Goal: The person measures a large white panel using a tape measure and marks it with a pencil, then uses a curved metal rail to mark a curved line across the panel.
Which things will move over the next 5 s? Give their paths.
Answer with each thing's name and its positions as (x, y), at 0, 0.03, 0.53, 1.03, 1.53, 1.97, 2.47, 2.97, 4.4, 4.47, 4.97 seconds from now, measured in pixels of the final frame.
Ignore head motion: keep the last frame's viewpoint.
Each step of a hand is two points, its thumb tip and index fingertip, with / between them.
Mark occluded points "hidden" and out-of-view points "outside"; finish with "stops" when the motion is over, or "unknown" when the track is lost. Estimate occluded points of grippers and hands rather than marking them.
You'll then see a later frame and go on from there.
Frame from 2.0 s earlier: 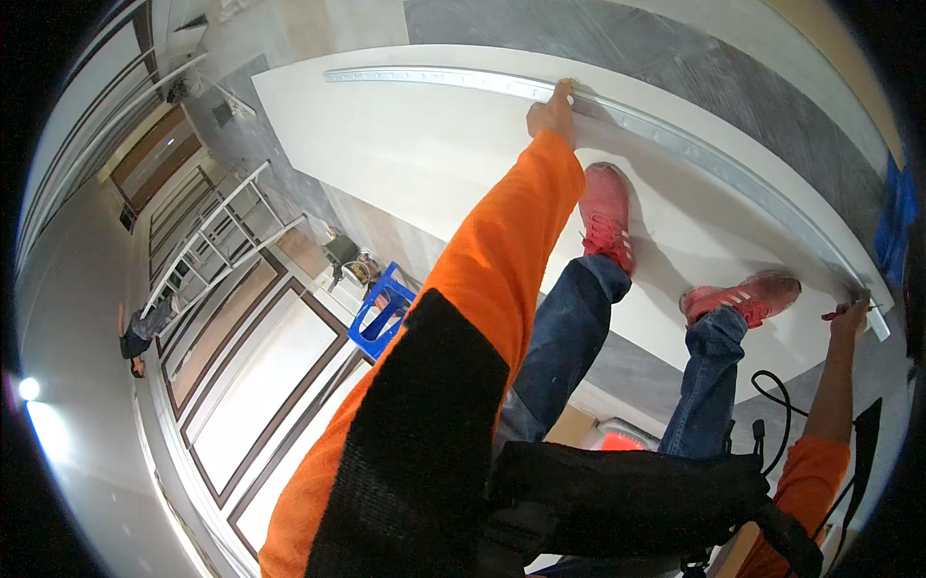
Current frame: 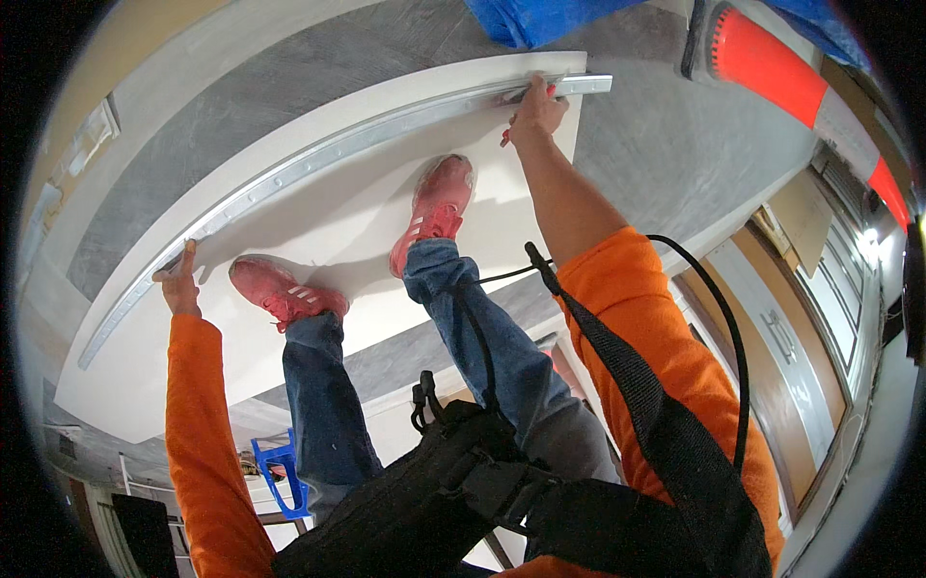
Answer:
long silver metal rail: (318, 155) (318, 155) (332, 150) (318, 156) (277, 179) (244, 189) (219, 199) (206, 213) (119, 290) (120, 290) (138, 280)
red utility knife: (547, 92) (547, 91) (533, 100) (532, 99) (536, 108) (494, 187) (381, 131) (300, 253) hidden hidden (143, 258)
left hand: (194, 238)/(169, 265) (191, 243)/(167, 268) (193, 240)/(181, 251) (191, 240)/(171, 257) (208, 236)/(167, 252) (243, 198)/(188, 218) (225, 223)/(184, 235) (158, 285)/(132, 303) (136, 284)/(110, 303) (135, 286)/(109, 304) (132, 291)/(106, 313)
right hand: (541, 74)/(555, 96) (535, 74)/(548, 96) (516, 79)/(547, 101) (517, 78)/(550, 98) (517, 89)/(546, 102) (482, 152)/(488, 161) (366, 150)/(374, 145) (303, 265)/(304, 268) (127, 284)/(124, 274) (128, 282)/(124, 273) (149, 258)/(147, 249)

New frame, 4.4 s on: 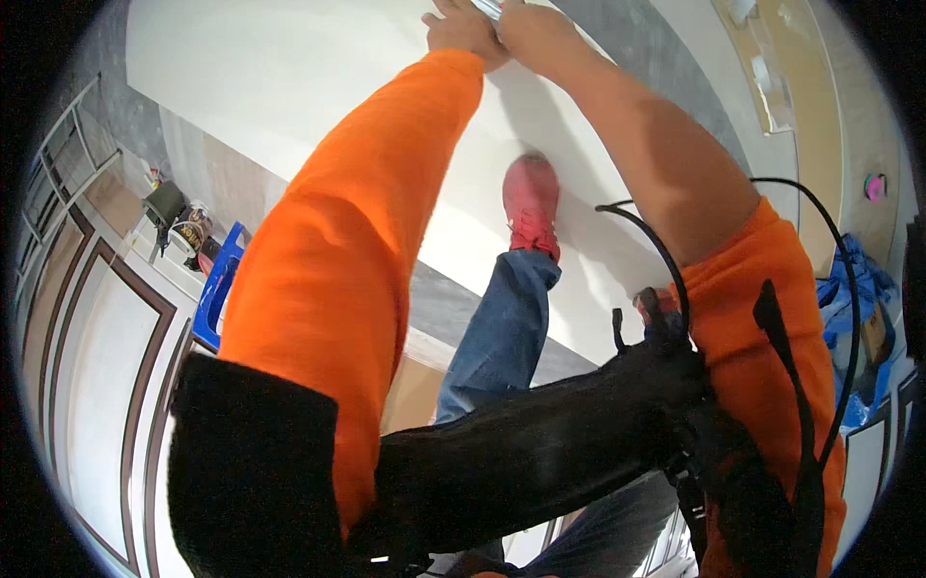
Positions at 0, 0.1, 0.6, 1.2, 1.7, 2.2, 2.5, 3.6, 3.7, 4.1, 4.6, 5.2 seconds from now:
long silver metal rail: (489, 9) (493, 12) (563, 74) (624, 140) (541, 48) (569, 79) (630, 142) (643, 167) (643, 172) (665, 211) (659, 207) (677, 211)
red utility knife: hidden hidden (584, 75) (668, 185) (573, 62) (588, 79) (691, 209) (681, 199) (697, 234) (718, 312) (715, 337) (703, 231)
left hand: (515, 45)/outside (515, 46)/outside (533, 56)/outside (530, 56)/outside (553, 74)/(478, 13) (555, 72)/(483, 12) (552, 66)/(471, 0) (630, 165)/(577, 93) (628, 164)/(575, 90) (654, 205)/(616, 135) (641, 191)/(614, 130) (673, 207)/(634, 143)
right hand: (519, 31)/(526, 22) (520, 33)/(525, 20) (596, 93)/(599, 85) (677, 199)/(681, 190) (583, 81)/(587, 73) (600, 96)/(604, 89) (697, 224)/(698, 216) (685, 213)/(684, 205) (703, 247)/(703, 237) (717, 326)/(720, 321) (712, 344)/(714, 338) (709, 249)/(710, 238)

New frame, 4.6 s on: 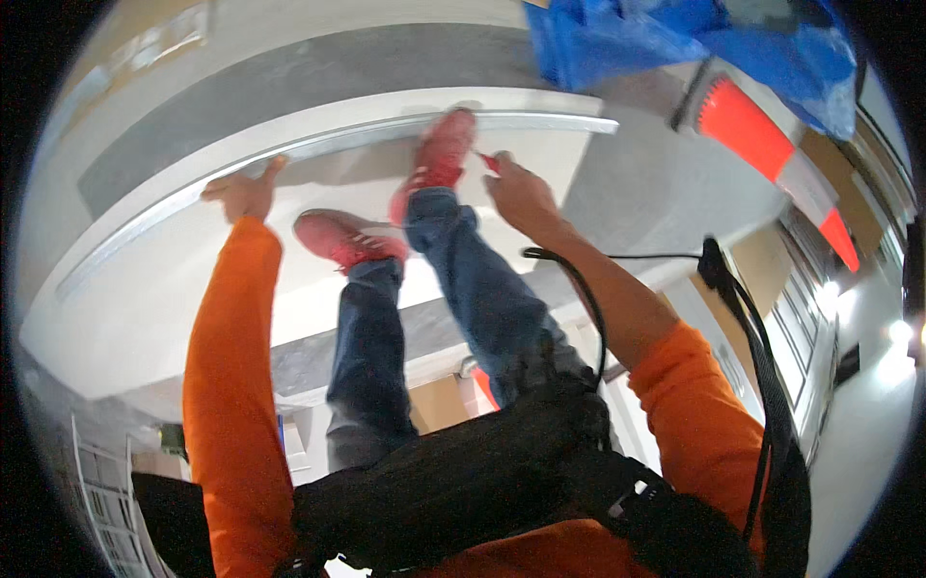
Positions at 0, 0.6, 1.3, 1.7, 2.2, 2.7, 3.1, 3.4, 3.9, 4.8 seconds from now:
long silver metal rail: (318, 143) (321, 120) (328, 134) (324, 134) (324, 144) (306, 160) (303, 159) (294, 159) (310, 157) (289, 165)
red utility knife: (491, 163) (311, 131) (569, 120) (367, 124) (558, 114) (616, 140) (509, 114) (609, 124) (631, 155) (482, 153)
left hand: (278, 163)/(207, 177) (289, 148)/(210, 174) (287, 153)/(207, 180) (274, 165)/(202, 177) (257, 186)/(235, 159) (227, 197)/(203, 174) (224, 196)/(209, 184) (232, 181)/(201, 186) (237, 201)/(202, 190) (199, 195)/(200, 171)
right hand: (489, 176)/(496, 164) (336, 130)/(333, 120) (576, 126)/(574, 114) (389, 122)/(384, 110) (577, 127)/(570, 109) (629, 146)/(616, 133) (528, 123)/(523, 110) (620, 131)/(610, 119) (628, 138)/(631, 145) (486, 135)/(480, 137)

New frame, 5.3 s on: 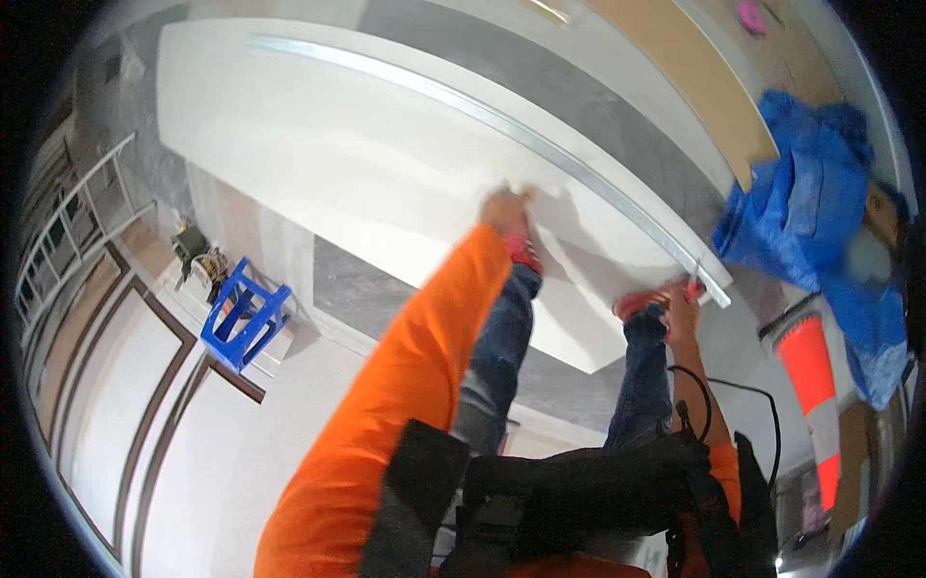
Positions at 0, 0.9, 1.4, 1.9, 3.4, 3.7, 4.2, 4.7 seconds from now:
long silver metal rail: (528, 137) (528, 137) (388, 82) (382, 83) (275, 48) (287, 46) (290, 44) (276, 44)
red utility knife: (693, 288) (526, 154) (456, 133) (390, 151) (417, 87) (430, 98) (391, 69) (402, 74)
left hand: (535, 208)/(516, 195) (359, 172)/(367, 190) (354, 47)/(357, 80) (324, 52)/(326, 72) (238, 34)/(239, 46) (246, 42)/(247, 43) (224, 29)/(231, 33) (225, 34)/(231, 35)
right hand: (669, 293)/(666, 294) (501, 151)/(502, 160) (456, 99)/(455, 112) (386, 138)/(388, 147) (397, 90)/(413, 93) (416, 110)/(432, 91) (382, 75)/(400, 59) (393, 77)/(409, 67)

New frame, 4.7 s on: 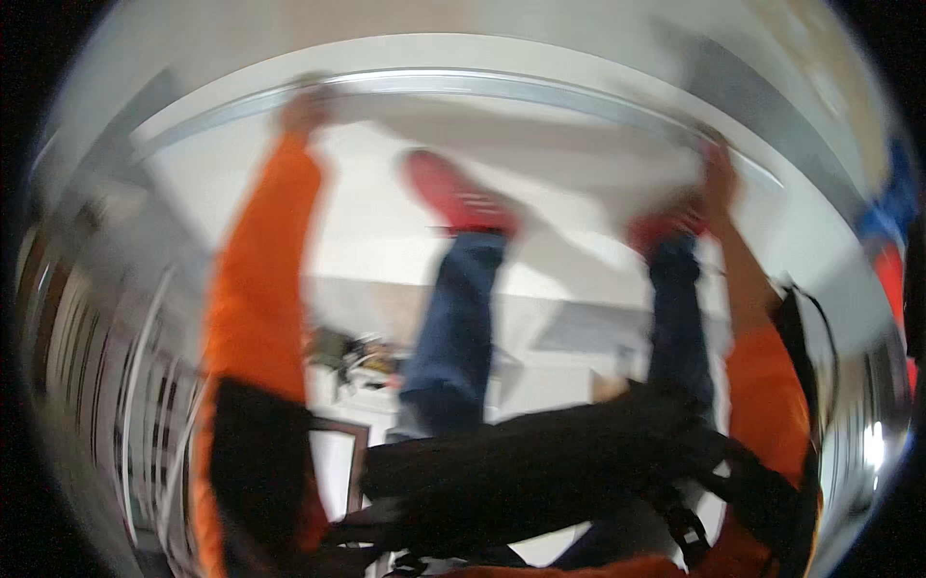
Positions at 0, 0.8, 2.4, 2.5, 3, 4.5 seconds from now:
long silver metal rail: (470, 82) (464, 73) (524, 78) (528, 78) (502, 76) (292, 81)
red utility knife: (709, 147) (724, 153) (713, 151) (715, 152) (654, 126) (643, 126)
left hand: (303, 81)/(311, 80) (334, 69)/(341, 82) (308, 65)/(310, 71) (307, 64)/(310, 71) (324, 69)/(310, 85) (343, 72)/(286, 96)
right hand: (703, 152)/(710, 136) (721, 155)/(728, 134) (716, 157)/(724, 137) (716, 156)/(724, 136) (636, 134)/(678, 126) (625, 134)/(626, 133)

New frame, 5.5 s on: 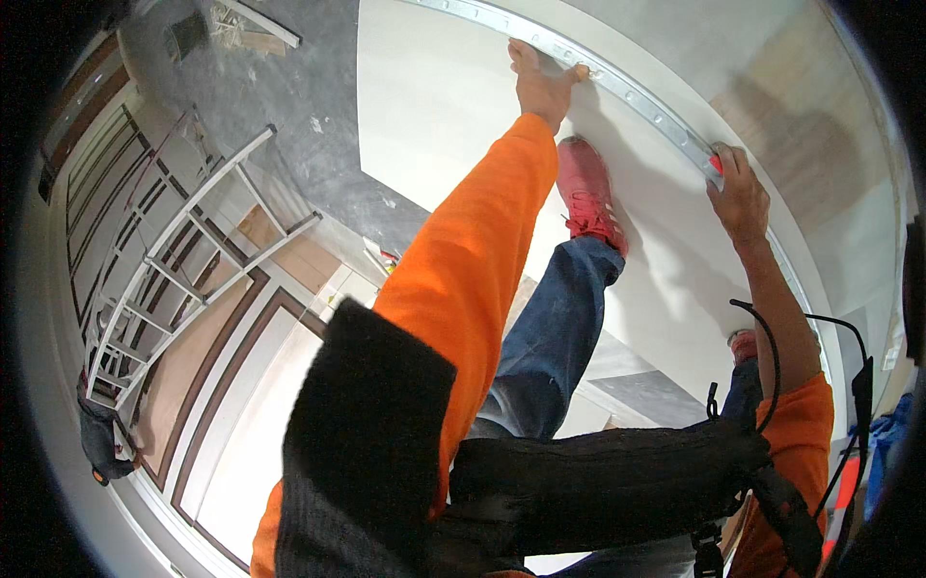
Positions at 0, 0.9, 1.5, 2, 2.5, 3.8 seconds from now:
long silver metal rail: (629, 91) (637, 93) (641, 103) (672, 117) (654, 130) (543, 27)
red utility knife: (718, 165) (717, 163) (663, 214) (696, 225) (674, 220) outside
left hand: (588, 72)/(515, 39) (586, 70)/(508, 38) (581, 62)/(482, 15) (600, 70)/(507, 8) (529, 58)/(462, 15) (600, 70)/(503, 19)
right hand: (715, 183)/(718, 148) (715, 179)/(718, 143) (649, 233)/(644, 223) (684, 248)/(682, 243) (679, 230)/(679, 219) outside

